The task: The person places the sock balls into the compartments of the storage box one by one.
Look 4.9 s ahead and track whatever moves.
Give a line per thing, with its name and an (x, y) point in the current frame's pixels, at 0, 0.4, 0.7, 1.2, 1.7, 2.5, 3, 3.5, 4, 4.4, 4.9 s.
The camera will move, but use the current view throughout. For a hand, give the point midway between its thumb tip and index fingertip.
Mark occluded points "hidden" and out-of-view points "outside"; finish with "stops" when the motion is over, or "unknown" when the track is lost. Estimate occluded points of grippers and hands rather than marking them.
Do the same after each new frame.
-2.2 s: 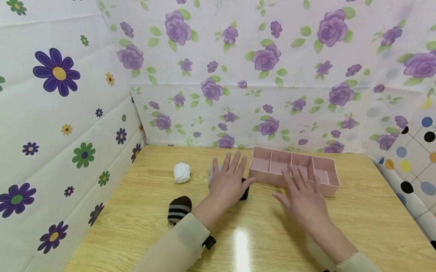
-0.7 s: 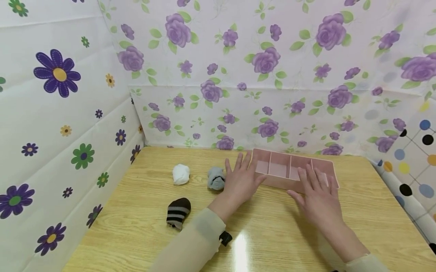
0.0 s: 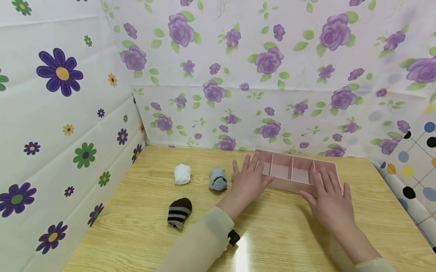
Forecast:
pink compartment storage box: (296, 172) (296, 172) (296, 172) (296, 173) (294, 172) (285, 170) (279, 169) (272, 168) (267, 167) (263, 167) (263, 167)
right hand: (302, 178) (305, 179) (306, 181) (305, 181) (303, 181) (297, 178) (292, 176) (286, 175) (282, 174) (281, 172) (291, 166)

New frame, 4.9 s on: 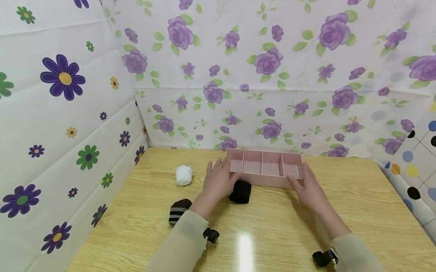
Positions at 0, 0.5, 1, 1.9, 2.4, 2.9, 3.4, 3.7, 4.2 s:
left hand: (232, 162) (230, 163) (222, 166) (205, 176) (195, 185) (190, 193) (188, 199) (187, 202) (187, 203)

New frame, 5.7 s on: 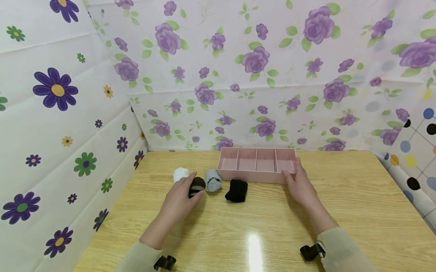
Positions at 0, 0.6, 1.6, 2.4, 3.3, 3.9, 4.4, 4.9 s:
brown striped sock ball: (196, 187) (210, 170) (228, 153) (232, 154) (231, 158) (229, 161) stops
left hand: (198, 181) (211, 164) (227, 147) (232, 150) (230, 150) (219, 154) (213, 163) (211, 172)

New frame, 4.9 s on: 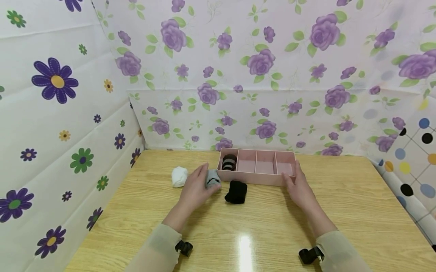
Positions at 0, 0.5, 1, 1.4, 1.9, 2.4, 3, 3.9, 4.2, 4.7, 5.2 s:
gray sock ball: (213, 179) (213, 180) (213, 180) (213, 179) (213, 178) (212, 176) (216, 168) (236, 160) (242, 159) (246, 158) (249, 159)
left hand: (212, 173) (211, 176) (211, 176) (210, 176) (210, 178) (209, 175) (213, 168) (233, 159) (239, 158) (243, 157) (245, 157)

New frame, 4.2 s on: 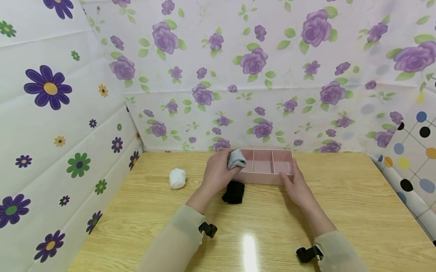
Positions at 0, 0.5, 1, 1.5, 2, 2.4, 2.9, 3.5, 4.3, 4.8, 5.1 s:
gray sock ball: (236, 159) (241, 158) (244, 158) (245, 160) (245, 163) stops
left hand: (235, 158) (239, 157) (241, 157) (241, 157) (241, 156) (240, 157) (238, 160) (236, 172) (235, 188) (235, 191) (234, 191)

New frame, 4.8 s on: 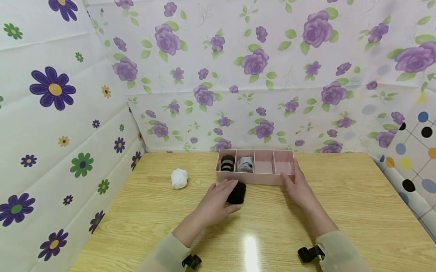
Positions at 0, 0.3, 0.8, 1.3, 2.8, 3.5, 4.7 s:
black sock ball: (236, 193) (236, 193) (235, 196) (236, 196) (239, 195) (243, 180) (253, 157)
left hand: (236, 191) (235, 191) (233, 193) (233, 193) (238, 191) (240, 177) (250, 155)

